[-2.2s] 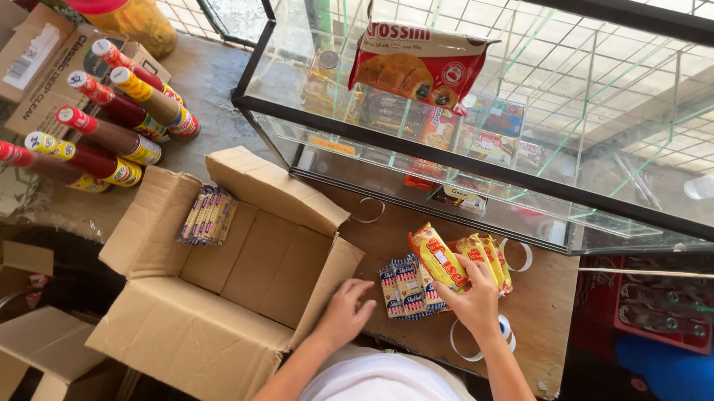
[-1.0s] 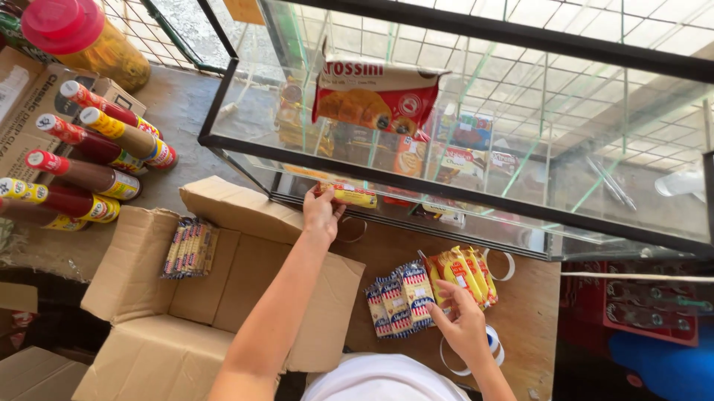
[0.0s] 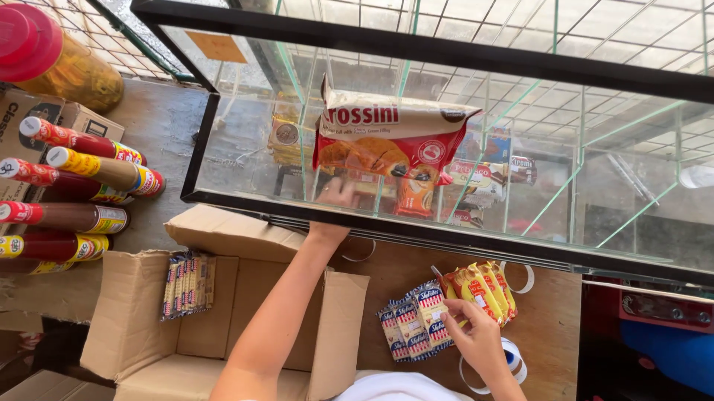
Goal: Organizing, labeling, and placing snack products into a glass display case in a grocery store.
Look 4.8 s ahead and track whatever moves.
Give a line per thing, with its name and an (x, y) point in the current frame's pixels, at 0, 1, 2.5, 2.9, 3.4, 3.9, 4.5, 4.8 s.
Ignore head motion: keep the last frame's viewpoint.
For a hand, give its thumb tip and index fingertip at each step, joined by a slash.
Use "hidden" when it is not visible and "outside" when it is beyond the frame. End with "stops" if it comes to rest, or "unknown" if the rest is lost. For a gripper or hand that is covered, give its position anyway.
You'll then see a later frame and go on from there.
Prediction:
yellow Hansel biscuit pack: (479, 292) (489, 310) (387, 263) (362, 185) hidden hidden (360, 181) (360, 181)
left hand: (356, 198)/(351, 188) (390, 252)/(392, 237) (372, 272)/(378, 246) (345, 196)/(353, 176) (359, 188)/(360, 181) (365, 181)/(379, 162) (368, 236)/(363, 203) (394, 283)/(388, 260)
right hand: (444, 316)/(445, 303) (494, 320)/(501, 305) (420, 299)/(432, 262) (428, 295)/(432, 271) (427, 296)/(430, 278) (424, 301)/(426, 282) (470, 297)/(478, 282) (483, 309)/(503, 292)

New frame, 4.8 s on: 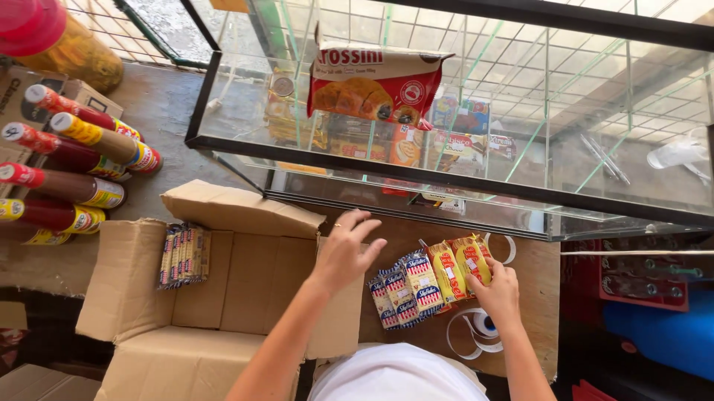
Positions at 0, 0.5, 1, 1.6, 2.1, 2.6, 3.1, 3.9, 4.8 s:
yellow Hansel biscuit pack: (473, 262) (459, 250) (354, 200) (339, 153) hidden hidden hidden (358, 134) (358, 134)
left hand: (382, 243)/(376, 223) (395, 266)/(385, 238) (333, 202)/(332, 193) (321, 154)/(316, 149) (326, 155)/(319, 152) (323, 151)/(322, 148) (325, 148)/(327, 148) (358, 206)/(354, 201) (371, 248)/(372, 247)
right hand: (469, 276)/(487, 260) (467, 257)/(474, 247) (383, 210)/(382, 196) (365, 168)/(359, 161) (363, 165)/(359, 157) (368, 166)/(365, 163) (368, 166)/(361, 163) (414, 227)/(417, 218) (446, 284)/(466, 271)

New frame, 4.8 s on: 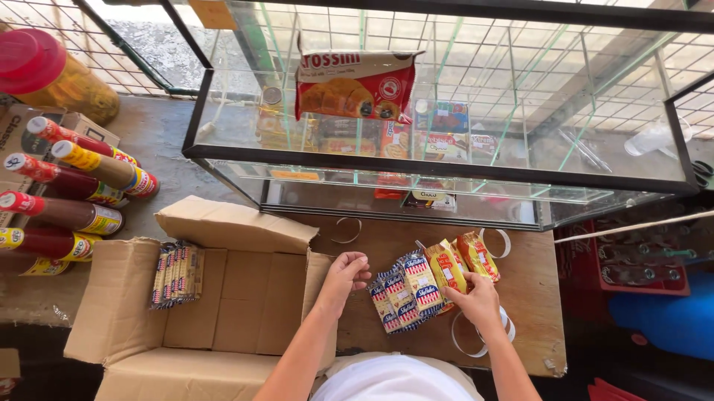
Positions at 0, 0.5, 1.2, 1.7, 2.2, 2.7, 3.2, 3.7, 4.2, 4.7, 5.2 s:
yellow Hansel biscuit pack: (446, 268) (406, 247) (327, 172) hidden hidden hidden (336, 141) stops
yellow Hansel biscuit pack: (479, 256) (479, 256) (479, 256) (479, 256) (479, 256) (479, 256) (479, 256) (479, 256) (472, 255) (481, 249) (394, 242)
left hand: (363, 259)/(365, 258) (383, 252)/(376, 238) (316, 185)/(307, 183) (316, 159)/(314, 152) (323, 157)/(316, 154) (321, 160)/(321, 162) (335, 199)/(339, 206) (382, 271)/(385, 272) (402, 291)/(405, 291) (402, 282)/(404, 281) (368, 246)/(367, 238)
right hand: (443, 289)/(463, 275) (428, 255)/(431, 242) (351, 194)/(347, 195) (342, 162)/(337, 164) (349, 162)/(342, 167) (347, 161)/(339, 176) (347, 205)/(343, 210) (472, 260)/(476, 254) (470, 273)/(493, 262) (487, 259)/(496, 254) (412, 247)/(410, 235)

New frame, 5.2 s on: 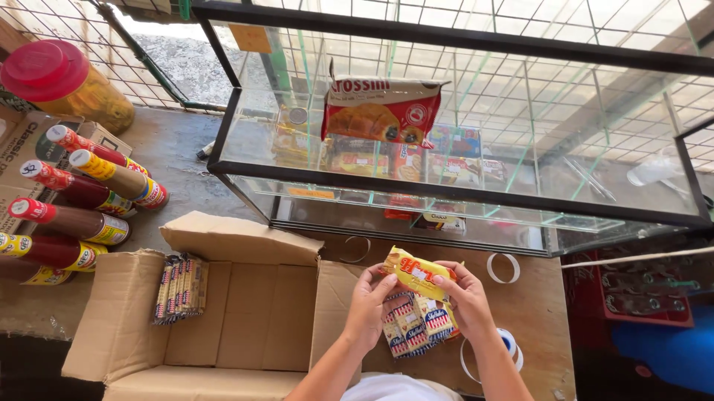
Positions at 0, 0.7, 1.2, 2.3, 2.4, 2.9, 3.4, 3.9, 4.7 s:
yellow Hansel biscuit pack: (419, 273) (356, 194) hidden hidden hidden (361, 161) stops
yellow Hansel biscuit pack: (462, 294) (462, 294) (462, 294) (462, 294) (462, 294) (462, 294) (470, 290) (471, 274) (358, 221)
left hand: (392, 276)/(390, 267) (334, 208)/(330, 206) (335, 174)/(333, 169) (337, 186)/(337, 193) (345, 205)/(347, 218) (391, 268)/(394, 270) (385, 273)/(388, 275) (396, 277)/(396, 276) (336, 216)/(332, 211)
right hand: (437, 278)/(434, 265) (373, 215)/(367, 214) (368, 181)/(363, 182) (365, 198)/(355, 206) (367, 218)/(363, 230) (465, 271)/(464, 267) (469, 306)/(491, 292) (473, 286)/(481, 278) (378, 225)/(378, 223)

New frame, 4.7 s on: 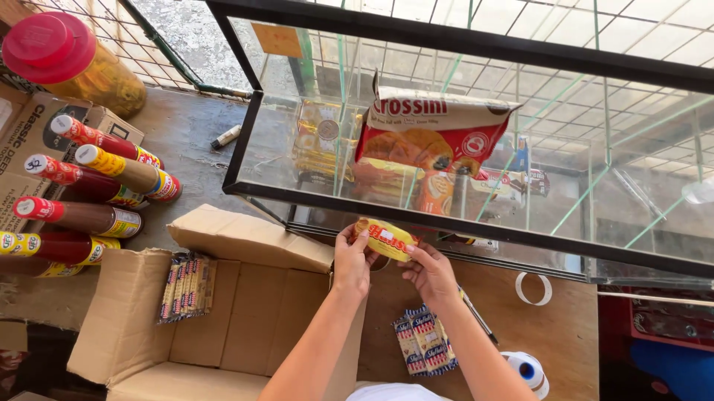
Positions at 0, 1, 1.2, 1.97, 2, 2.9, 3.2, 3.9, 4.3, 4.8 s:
yellow Hansel biscuit pack: (471, 330) (471, 330) (471, 330) (471, 330) (471, 330) (474, 315) (457, 310) (383, 228) (376, 209) (376, 207)
left hand: (363, 232)/(358, 225) (380, 228)/(370, 219) (384, 229)/(371, 220) (446, 314)/(438, 290) (446, 316)/(438, 291) (449, 325)/(445, 301) (449, 308)/(440, 284) (360, 215)/(359, 209) (357, 208)/(355, 202) (360, 204)/(356, 192)
right hand: (411, 248)/(409, 244) (412, 233)/(409, 231) (412, 234)/(408, 234) (494, 335)/(491, 329) (492, 338)/(491, 333) (499, 333)/(497, 334) (484, 320)/(479, 320) (405, 236)/(405, 230) (400, 231)/(401, 228) (403, 228)/(404, 227)

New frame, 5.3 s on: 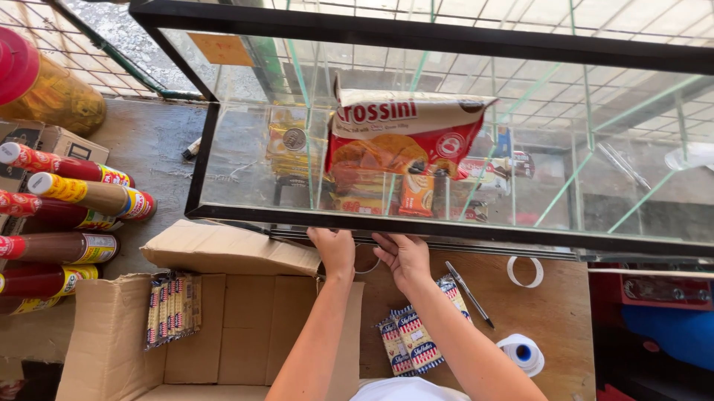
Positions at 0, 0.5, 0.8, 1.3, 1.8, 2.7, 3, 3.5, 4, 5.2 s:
yellow Hansel biscuit pack: (359, 205) (368, 216) (368, 216) (368, 216) (368, 216) hidden hidden hidden hidden hidden
SkyFlakes cracker pack: (452, 301) (452, 301) (455, 308) (453, 301) (484, 318) (525, 198) (517, 193) (531, 197) stops
brown Xtreme snack pack: (521, 164) (521, 164) (521, 164) (521, 164) (521, 164) (521, 164) (521, 164) (521, 160) (533, 160) (474, 207)
left hand: (343, 220)/(329, 210) (406, 276)/(385, 255) (452, 325)/(444, 306) (464, 330)/(447, 310) (487, 317)/(478, 303) (465, 322)/(464, 317) (459, 318)/(457, 312) (455, 313)/(453, 308) (458, 315)/(456, 311) (458, 228)/(452, 232)
right hand: (392, 229)/(389, 225) (498, 303)/(491, 300) (489, 327)/(489, 317) (469, 337)/(482, 303) (522, 361)/(518, 313) (541, 212)/(543, 183) (531, 213)/(530, 176) (525, 172)/(534, 144) (532, 169)/(549, 148) (501, 226)/(507, 208)

